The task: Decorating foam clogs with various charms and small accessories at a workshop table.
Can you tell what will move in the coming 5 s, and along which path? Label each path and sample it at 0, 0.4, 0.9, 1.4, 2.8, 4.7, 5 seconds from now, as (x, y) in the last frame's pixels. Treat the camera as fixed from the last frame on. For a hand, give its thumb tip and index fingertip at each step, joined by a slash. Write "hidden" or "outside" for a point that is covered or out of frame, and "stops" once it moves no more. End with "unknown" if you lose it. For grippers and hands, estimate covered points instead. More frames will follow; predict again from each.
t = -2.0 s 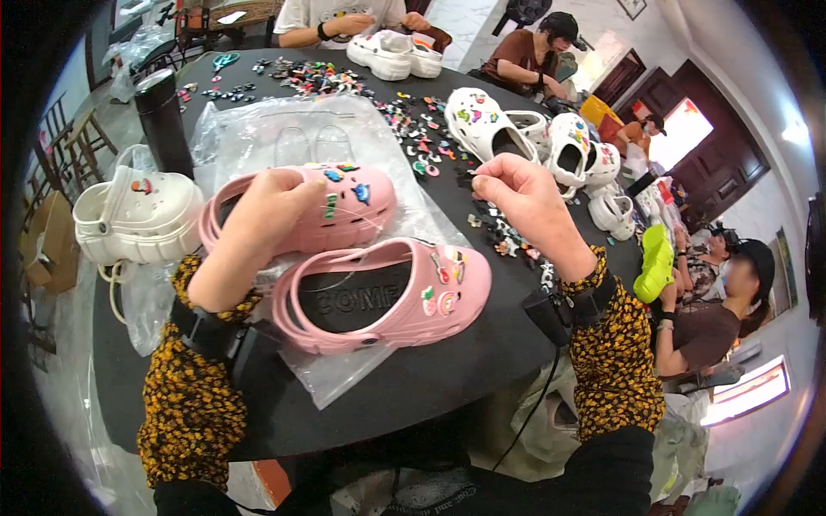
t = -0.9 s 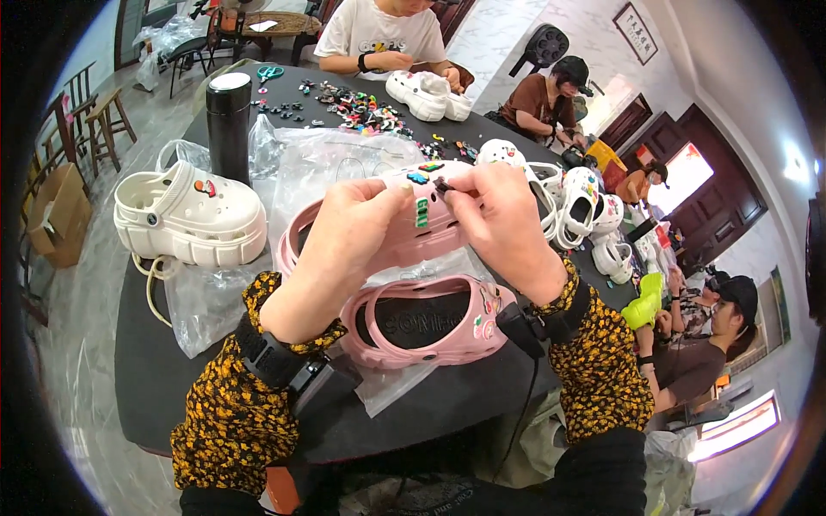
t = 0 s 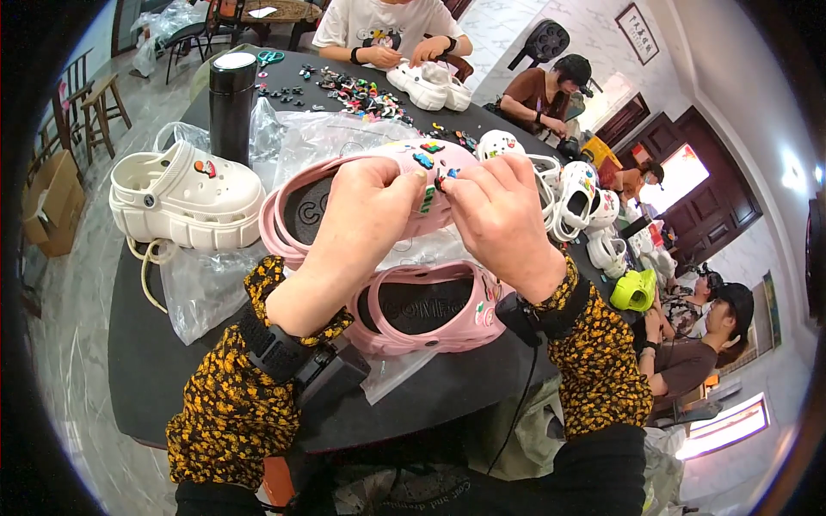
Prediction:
pink clog with GOLF charm: (387, 196) (394, 198) (381, 211) (379, 227) stops
small orange and black charm: (440, 182) (440, 176) (420, 193) (409, 217) (419, 215) stops
left hand: (413, 178)/(412, 194) (407, 172)/(413, 185) (398, 183)/(393, 204) (396, 204)/(385, 228) (378, 171)/(355, 193) (395, 212)/(398, 218) (401, 213)/(402, 221)
right hand: (453, 199)/(450, 188) (454, 192)/(452, 175) (440, 216)/(431, 194) (430, 238)/(417, 230) (448, 268)/(445, 261) (423, 219)/(426, 215) (427, 216)/(421, 214)

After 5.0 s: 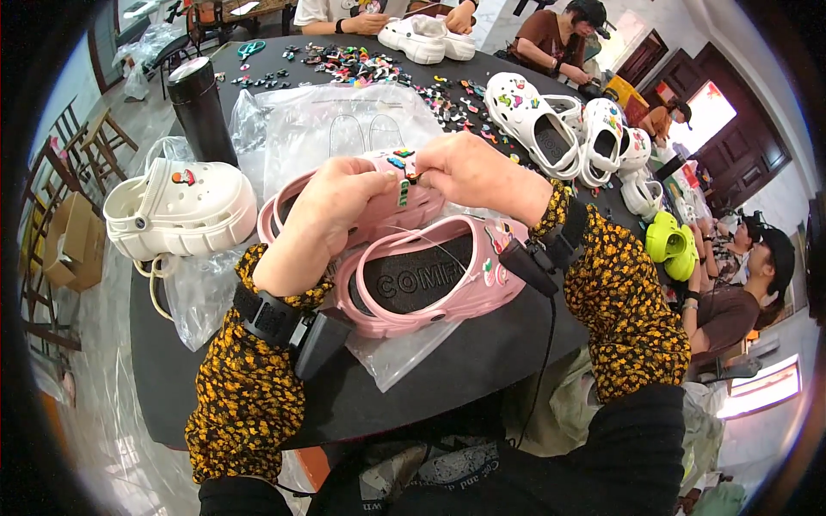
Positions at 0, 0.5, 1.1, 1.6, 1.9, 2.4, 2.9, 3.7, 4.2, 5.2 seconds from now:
pink clog with GOLF charm: (374, 204) (380, 206) (385, 204) (381, 203) (380, 202) (377, 201) (376, 202) (379, 197) (382, 192) (392, 193)
small orange and black charm: (413, 177) (405, 163) (410, 155) (402, 157) (400, 163) (400, 163) (404, 156) (408, 150) (411, 146) (413, 139)
left hand: (394, 178)/(399, 186) (368, 158)/(372, 164) (359, 145)/(367, 149) (359, 145)/(368, 148) (364, 141)/(369, 145) (371, 146)/(382, 153) (372, 147)/(376, 160) (375, 147)/(371, 170) (373, 139)/(380, 152) (366, 131)/(375, 139)
right hand: (427, 176)/(421, 175) (419, 161)/(420, 152) (428, 150)/(422, 146) (437, 167)/(415, 159) (441, 182)/(410, 166) (431, 184)/(409, 169) (429, 174)/(430, 161) (409, 157)/(414, 151) (439, 151)/(430, 147) (427, 123)/(427, 124)

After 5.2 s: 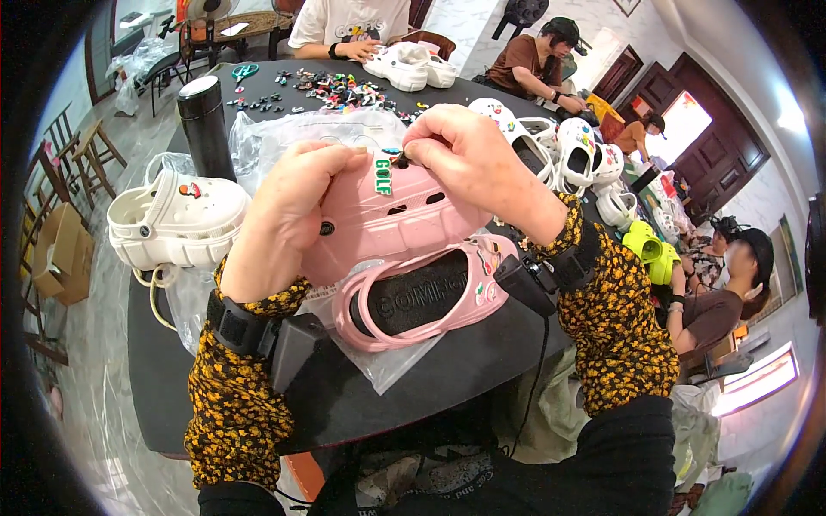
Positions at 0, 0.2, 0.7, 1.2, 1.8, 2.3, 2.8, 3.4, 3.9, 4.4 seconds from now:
pink clog with GOLF charm: (381, 209) (382, 215) (377, 202) (393, 211) (383, 219) (420, 214) (573, 212) (589, 216) (584, 222) (584, 222)
pink clog with pastel charms: (423, 292) (423, 292) (423, 292) (423, 292) (414, 293) (452, 293) (591, 263) (612, 254) (612, 273) (612, 273)
small orange and black charm: (400, 160) (396, 162) (397, 154) (439, 210) hidden hidden hidden hidden hidden hidden
left hand: (359, 153)/(366, 160) (351, 155)/(359, 157) (350, 152)/(358, 159) (409, 237)/(400, 243) (354, 172)/(351, 176) (316, 158)/(315, 159) (353, 202)/(350, 204) (279, 495)/(282, 496) (315, 496)/(317, 498) outside/(331, 496)
right hand: (412, 146)/(412, 147) (409, 146)/(409, 151) (425, 150)/(420, 147) (467, 203)/(462, 198) (435, 241)/(410, 215) (467, 233)/(467, 227) (614, 225)/(614, 222) (626, 214)/(620, 204) (527, 388)/(508, 380) (515, 429)/(511, 428)

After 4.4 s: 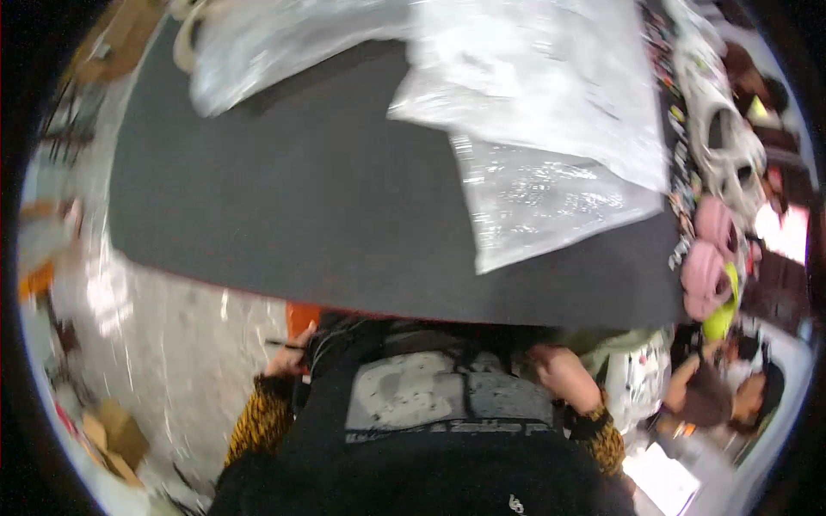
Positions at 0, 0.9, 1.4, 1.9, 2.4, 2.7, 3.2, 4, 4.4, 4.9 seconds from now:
clear bag with slipper outline: (549, 71) (549, 71) (549, 71) (549, 71) (549, 71) (549, 71) (549, 71) (590, 40) (595, 55) (555, 48)
clear zip bag with printed label: hidden (652, 378) (652, 378) (652, 378) (652, 378) (652, 378) (652, 378) (628, 360) (644, 377) (702, 333)
pair of white clogs with strawberry charms: hidden (649, 373) (649, 373) (649, 373) (649, 373) (649, 373) (649, 373) (625, 356) (643, 371) (701, 331)
left hand: (312, 359)/(312, 325) (270, 291)/(283, 279) (255, 274)/(265, 265) (250, 283)/(255, 274) (322, 285)/(320, 276) (332, 311)/(328, 300) (438, 372)/(442, 341) (464, 111)/(456, 103) (475, 180)/(502, 147) (476, 202)/(482, 170)
right hand: (535, 362)/(531, 357) (404, 397)/(409, 382) (397, 387)/(399, 382) (430, 415)/(433, 421) (424, 393)/(428, 385) (473, 386)/(471, 385) (634, 386)/(644, 374) (643, 374)/(647, 371) (676, 399)/(674, 398) (743, 394)/(739, 397)

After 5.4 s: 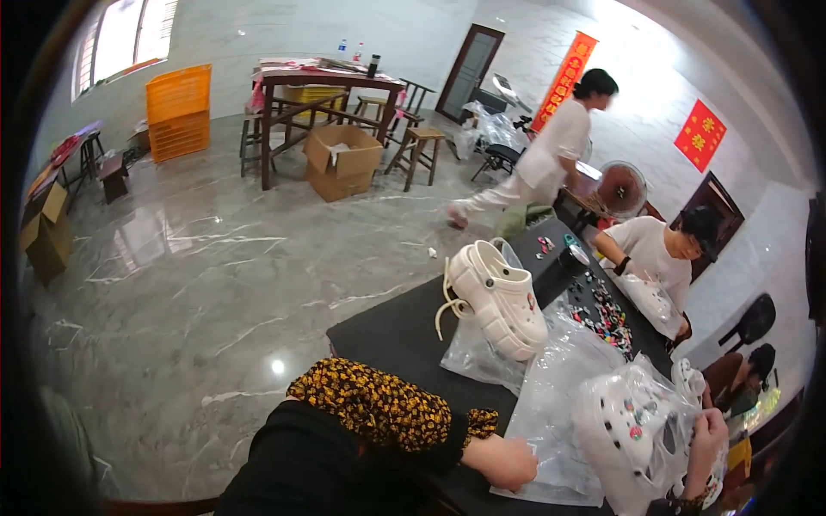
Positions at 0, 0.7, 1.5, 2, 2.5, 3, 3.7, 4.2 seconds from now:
clear zip bag with printed label: (632, 432) (587, 399) (595, 427) (600, 439) stops
pair of white clogs with strawberry charms: (629, 428) (591, 395) (579, 410) stops
left hand: (508, 483)/(509, 474) (556, 464)/(542, 450) (559, 448)/(568, 439) (577, 432)/(575, 426) (530, 433)/(498, 445) (495, 456)/(477, 467) stops
right hand: (702, 417)/(700, 426) (642, 417)/(641, 418) (598, 506)/(599, 503) unknown

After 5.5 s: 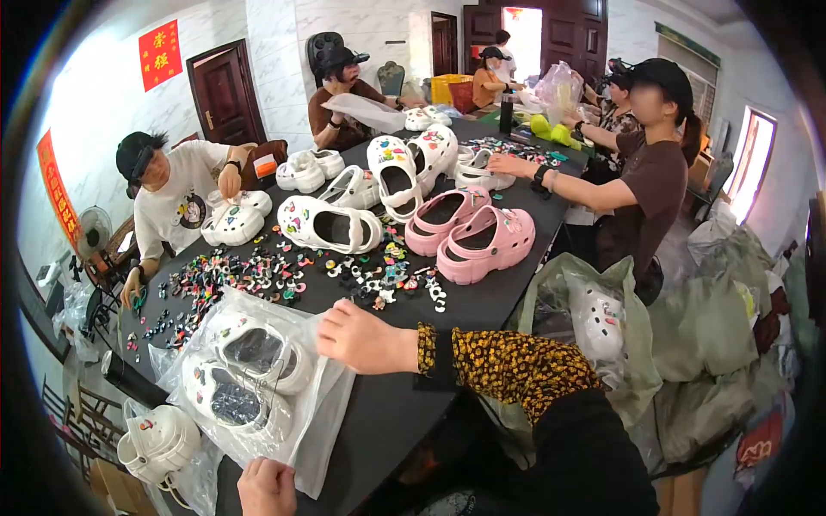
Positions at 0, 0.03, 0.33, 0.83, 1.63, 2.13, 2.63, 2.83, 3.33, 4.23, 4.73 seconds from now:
clear zip bag with printed label: (256, 381) (256, 381) (258, 381) (259, 379) (251, 382) (249, 391) (239, 393) (239, 395) (243, 394) (330, 368) (315, 377)
pair of white clogs with strawberry charms: (248, 377) (248, 377) (248, 377) (248, 377) (248, 377) (248, 377) (248, 377) (237, 379) (234, 375) (299, 376) (314, 371)
left hand: (286, 471)/(283, 472) (286, 471)/(284, 472) (285, 471)/(283, 472) (286, 469)/(287, 466) (244, 453)/(245, 441) (224, 439)/(228, 440) (253, 445)/(253, 444) (278, 451)/(274, 448) (264, 459)/(257, 453) (218, 371)/(236, 381) (177, 328)/(190, 339)
right hand: (337, 353)/(330, 347) (338, 349)/(330, 344) (342, 326)/(339, 322) (345, 328)/(339, 324) (314, 449)/(304, 438) (332, 431)/(332, 427) (261, 399)/(250, 368) (260, 399)/(264, 369) (264, 365)/(255, 361) (371, 359)/(332, 353) (396, 361)/(353, 354)

